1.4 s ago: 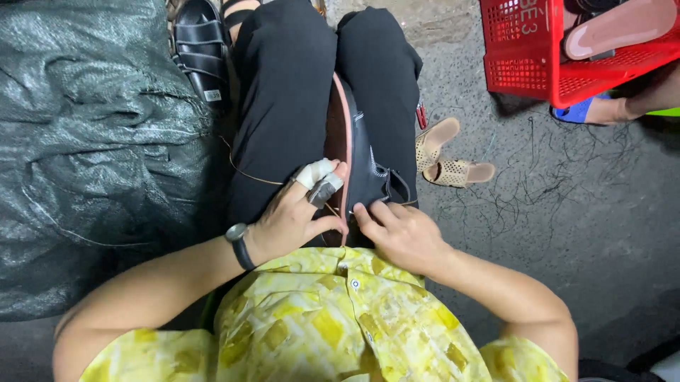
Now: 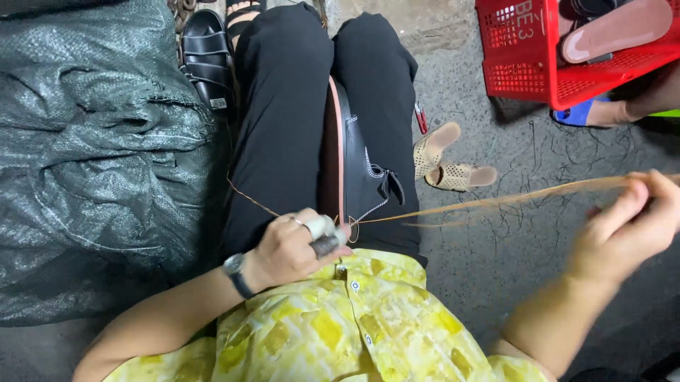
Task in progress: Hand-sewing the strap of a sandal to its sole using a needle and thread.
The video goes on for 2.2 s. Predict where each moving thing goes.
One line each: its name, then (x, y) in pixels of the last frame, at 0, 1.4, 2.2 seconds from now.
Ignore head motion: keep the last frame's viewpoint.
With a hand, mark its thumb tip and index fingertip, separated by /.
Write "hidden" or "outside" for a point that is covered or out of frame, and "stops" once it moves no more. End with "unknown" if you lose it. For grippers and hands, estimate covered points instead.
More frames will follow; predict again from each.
black sandal with pink-edged brown sole: (356, 164) (353, 165) (343, 150)
tan thread with needle: (446, 208) (328, 206) (359, 215)
left hand: (347, 245)/(336, 232) (347, 223)/(340, 175) (354, 222)/(331, 224)
right hand: (606, 211)/(608, 200) (363, 220)/(349, 200) (401, 229)/(379, 214)

